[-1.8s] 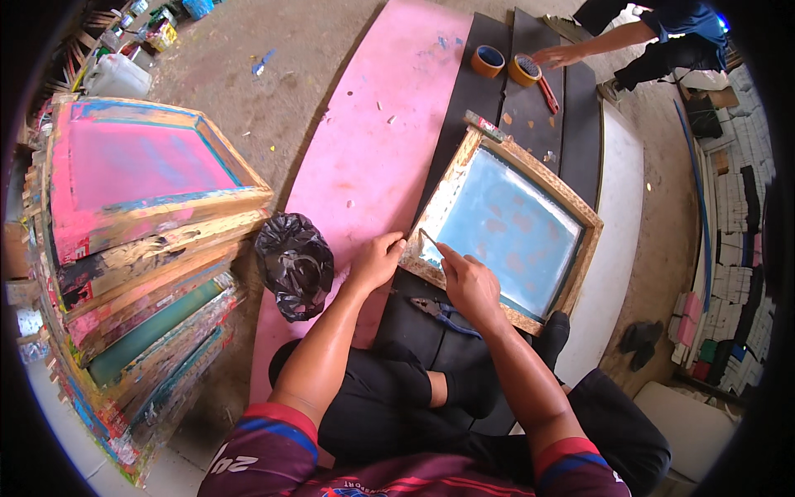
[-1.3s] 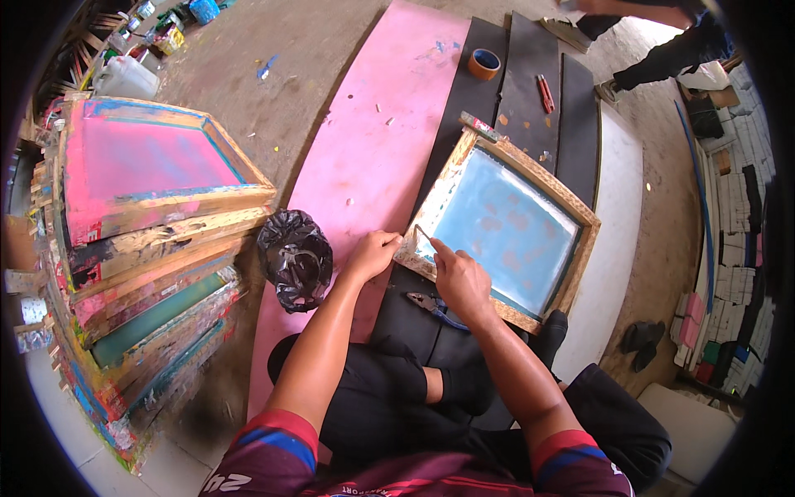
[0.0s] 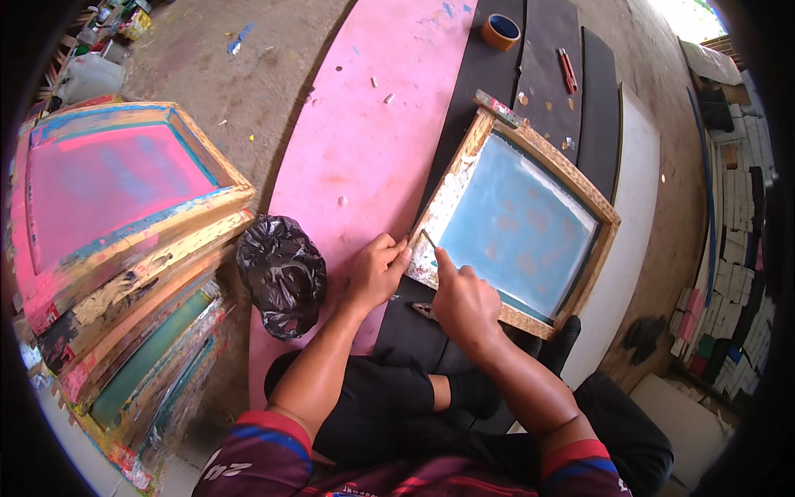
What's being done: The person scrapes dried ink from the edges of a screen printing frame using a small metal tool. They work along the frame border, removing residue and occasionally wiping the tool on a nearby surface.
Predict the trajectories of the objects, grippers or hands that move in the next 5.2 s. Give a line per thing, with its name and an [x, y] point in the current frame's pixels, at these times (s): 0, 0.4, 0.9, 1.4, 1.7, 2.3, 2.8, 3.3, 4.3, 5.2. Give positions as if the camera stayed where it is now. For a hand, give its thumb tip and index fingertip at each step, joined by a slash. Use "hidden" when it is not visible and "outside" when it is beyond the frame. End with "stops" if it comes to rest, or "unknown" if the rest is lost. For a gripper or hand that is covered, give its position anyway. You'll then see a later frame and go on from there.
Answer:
small metal scraper tool with red handle: [436, 247] [440, 249] [440, 246] [442, 250] [442, 251] [441, 250] [440, 249] [436, 261] stops
left hand: [409, 249]/[409, 246] [408, 243]/[400, 254] [407, 241]/[401, 251] [407, 238]/[401, 248] [404, 238]/[400, 249] [407, 240]/[402, 253] [403, 236]/[396, 254] [399, 235]/[392, 254] [405, 242]/[391, 263] [402, 244]/[392, 263]
right hand: [444, 276]/[441, 252] [448, 268]/[443, 248] [449, 259]/[447, 239] [452, 265]/[448, 246] [451, 273]/[448, 253] [446, 270]/[441, 250] [448, 260]/[439, 250] [444, 283]/[441, 262] stops

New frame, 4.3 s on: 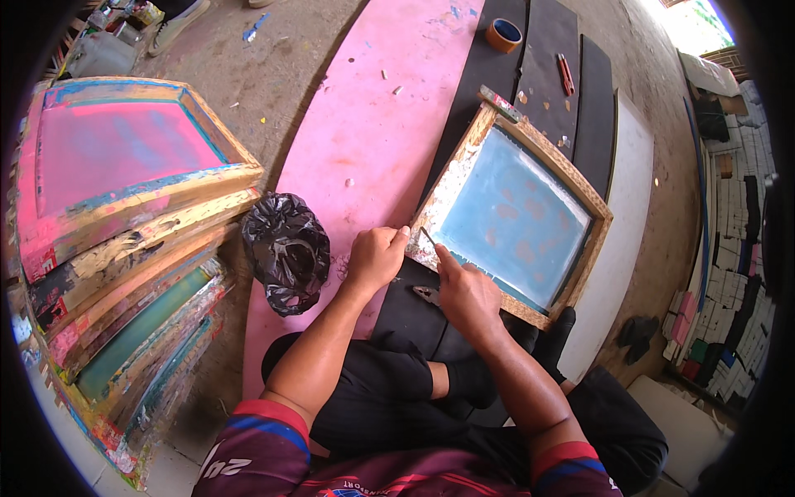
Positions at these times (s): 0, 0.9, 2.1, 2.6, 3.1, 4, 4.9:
small metal scraper tool with red handle: [436, 246] [435, 250] [440, 244] [436, 246] [439, 245] [446, 228] [451, 225]
left hand: [408, 226]/[393, 247] [404, 228]/[393, 248] [407, 222]/[394, 242] [407, 223]/[398, 240] [404, 223]/[400, 229] [413, 227]/[409, 218] [412, 221]/[410, 214]
right hand: [443, 270]/[440, 248] [441, 268]/[442, 250] [446, 266]/[443, 248] [442, 259]/[441, 244] [443, 258]/[442, 240] [450, 247]/[450, 231] [454, 236]/[452, 224]

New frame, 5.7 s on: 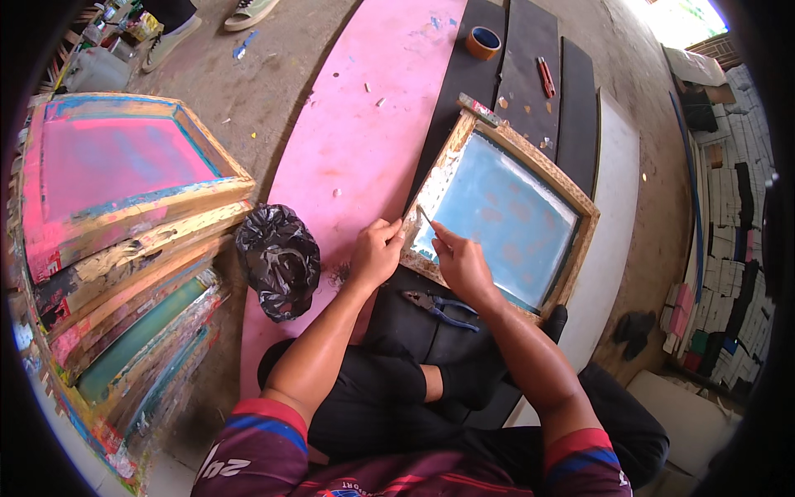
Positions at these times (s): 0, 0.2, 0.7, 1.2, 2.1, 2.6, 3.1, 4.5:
right hand: [437, 239]/[437, 219] [438, 242]/[437, 219] [443, 235]/[432, 225] [440, 234]/[434, 227] [438, 243]/[437, 232] [437, 252]/[436, 235] [435, 258]/[433, 238] [431, 257]/[431, 240]

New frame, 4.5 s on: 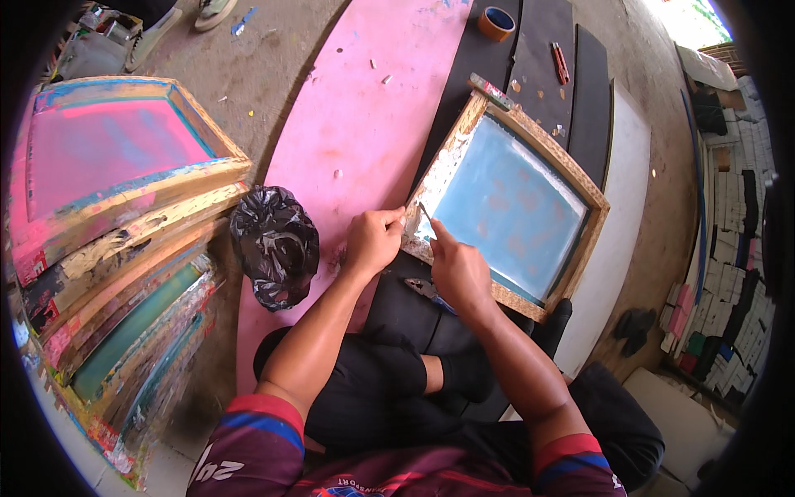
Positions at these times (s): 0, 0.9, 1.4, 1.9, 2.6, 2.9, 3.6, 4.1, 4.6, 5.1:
small metal scraper tool with red handle: [431, 221] [444, 206] [441, 205] [439, 205] [440, 206] [438, 209] [453, 202] [446, 196] stops
right hand: [437, 243]/[437, 225] [449, 224]/[451, 208] [444, 226]/[445, 208] [451, 211]/[440, 204] [447, 230]/[445, 211] [442, 227]/[444, 208] [453, 214]/[451, 200] stops

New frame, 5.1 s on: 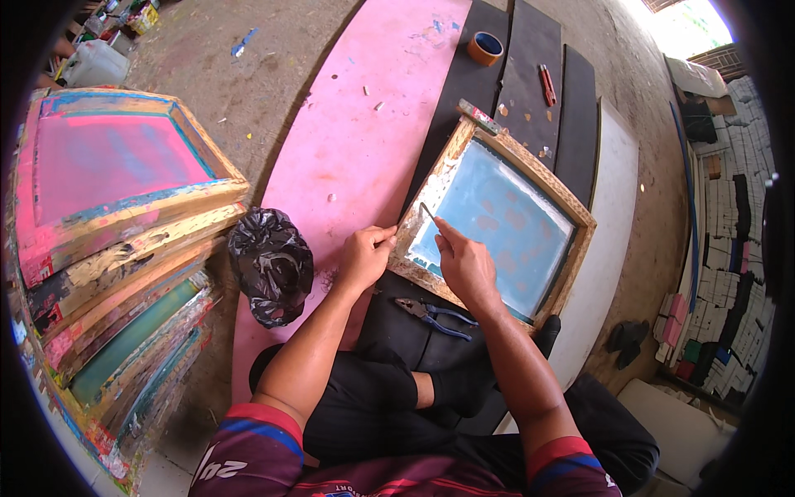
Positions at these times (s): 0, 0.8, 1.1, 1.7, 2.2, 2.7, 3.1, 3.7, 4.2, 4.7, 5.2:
small metal scraper tool with red handle: [435, 220] [427, 196] [434, 220] [436, 219] [429, 217] [432, 226] [434, 228] [431, 230] [433, 230] [417, 267] [414, 266]
left hand: [393, 238]/[393, 227] [394, 240]/[396, 228] [394, 238]/[395, 227] [394, 236]/[396, 226] [394, 237]/[395, 227] [393, 239]/[392, 228] [392, 236]/[393, 225] [389, 237]/[391, 224] [389, 238]/[389, 227] [386, 244]/[384, 239] [384, 244]/[383, 241]
right hand: [440, 239]/[439, 222] [433, 215]/[432, 199] [440, 239]/[440, 222] [438, 232]/[438, 216] [434, 234]/[434, 215] [436, 248]/[435, 231] [430, 241]/[428, 220] [433, 243]/[434, 225] [436, 244]/[431, 232] [425, 287]/[421, 266] [420, 289]/[419, 264]

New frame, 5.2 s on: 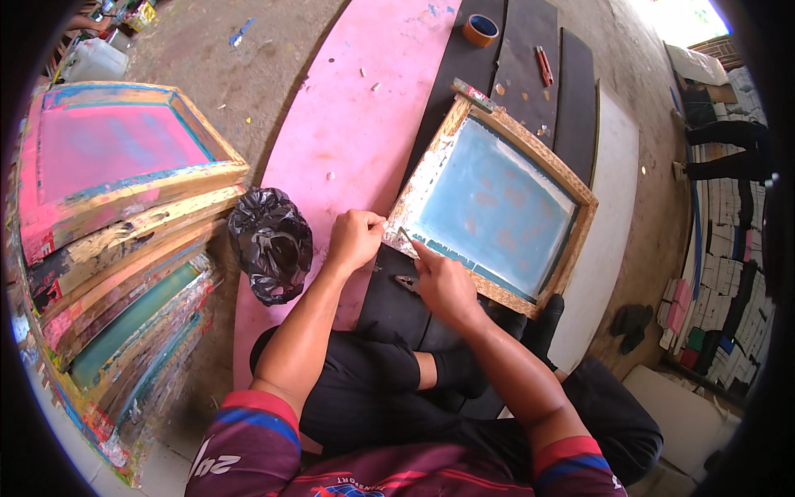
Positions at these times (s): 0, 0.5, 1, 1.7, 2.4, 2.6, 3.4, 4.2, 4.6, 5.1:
small metal scraper tool with red handle: [414, 244] [415, 245] [414, 242] [418, 241] [418, 238] [417, 238] [420, 228] stops
right hand: [421, 267]/[419, 241] [416, 262]/[418, 241] [421, 256]/[417, 238] [425, 264]/[423, 242] [424, 252]/[424, 234] [425, 250]/[423, 230] [428, 254]/[426, 233] [431, 240]/[419, 237] [429, 255]/[426, 234] [424, 256]/[423, 234]

